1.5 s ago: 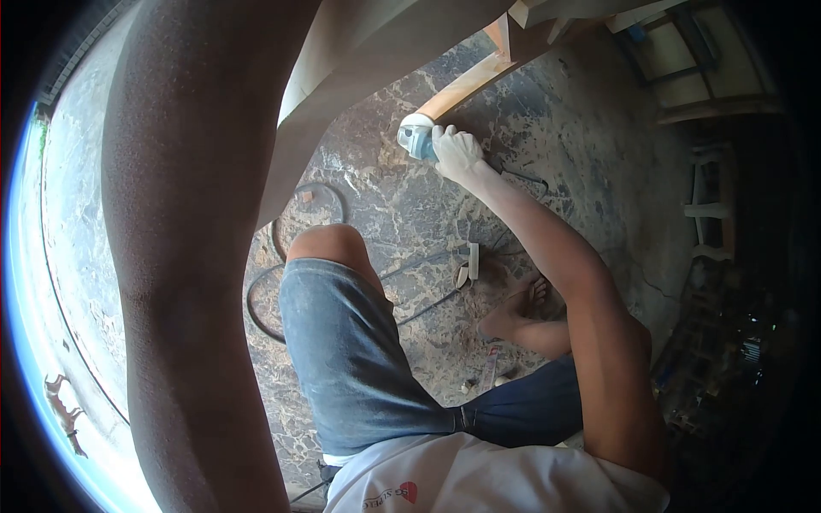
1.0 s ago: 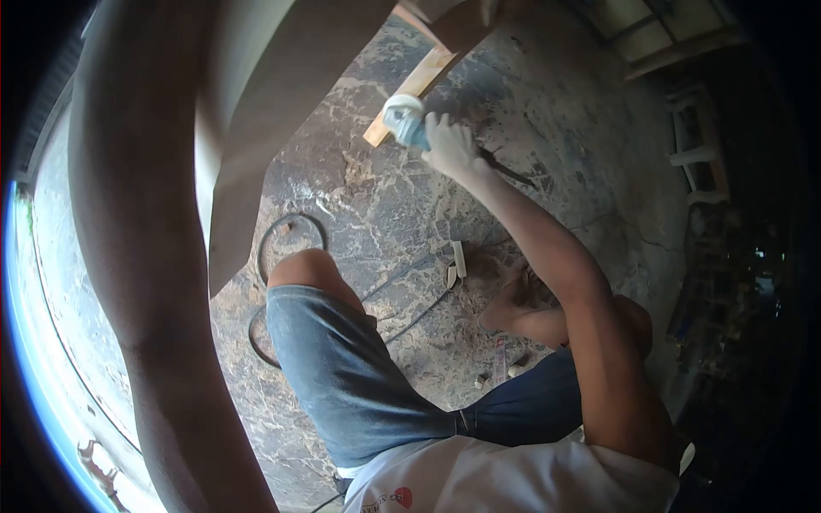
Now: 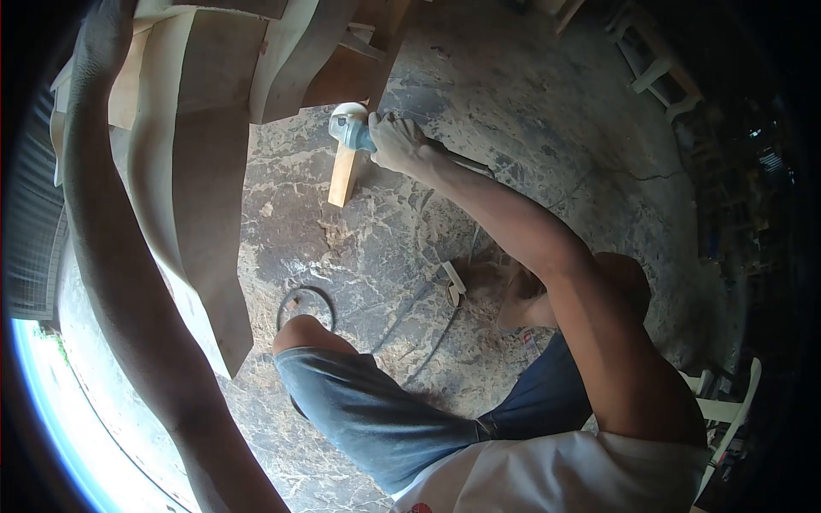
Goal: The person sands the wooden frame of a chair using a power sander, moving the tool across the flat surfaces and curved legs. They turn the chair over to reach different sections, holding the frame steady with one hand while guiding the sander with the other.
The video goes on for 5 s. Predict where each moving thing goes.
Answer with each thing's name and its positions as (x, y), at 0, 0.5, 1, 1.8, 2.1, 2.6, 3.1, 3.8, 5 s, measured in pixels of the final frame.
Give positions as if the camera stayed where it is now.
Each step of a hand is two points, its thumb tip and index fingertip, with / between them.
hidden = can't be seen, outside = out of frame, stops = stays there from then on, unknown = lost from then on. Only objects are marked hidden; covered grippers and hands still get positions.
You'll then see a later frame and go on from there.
corded power sander (angle grinder): (363, 135) (375, 136) (357, 187) (372, 140) (346, 153) (337, 164) (346, 155) (347, 135) (359, 125)
right hand: (377, 156)/(381, 126) (389, 157)/(395, 122) (378, 193)/(371, 170) (352, 144)/(358, 144) (329, 154)/(343, 143) (320, 170)/(336, 150) (325, 157)/(336, 148) (331, 149)/(349, 117) (349, 130)/(353, 114)

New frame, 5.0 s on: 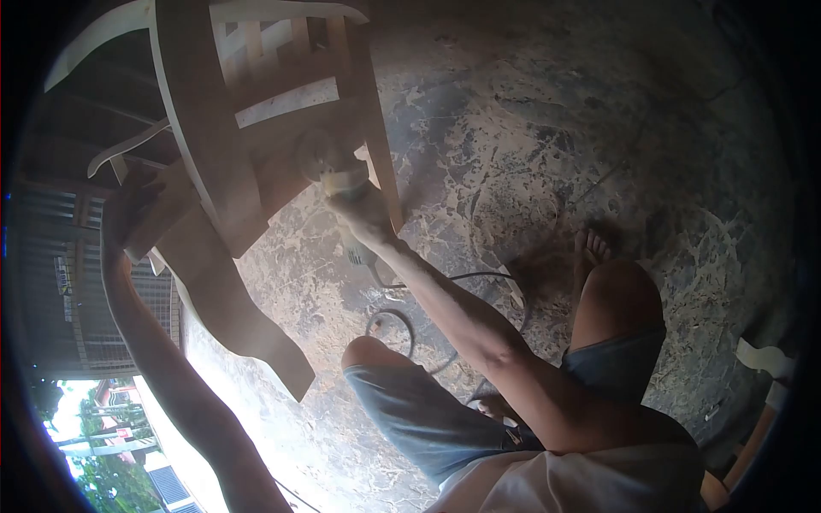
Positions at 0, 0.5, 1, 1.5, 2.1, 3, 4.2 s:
corded power sander (angle grinder): (343, 189) (364, 196) (367, 183) (363, 180) (362, 200) (357, 167) (305, 221)
left hand: (146, 180)/(152, 170) (129, 180)/(144, 170) (132, 174)/(147, 173) (131, 167)/(148, 174) (138, 170)/(153, 177) (141, 182)/(148, 173) (140, 175)/(155, 173)
right hand: (332, 200)/(336, 179) (350, 203)/(354, 201) (351, 186)/(355, 188) (349, 182)/(354, 187) (347, 208)/(352, 203) (386, 123)/(364, 121) (334, 170)/(299, 172)

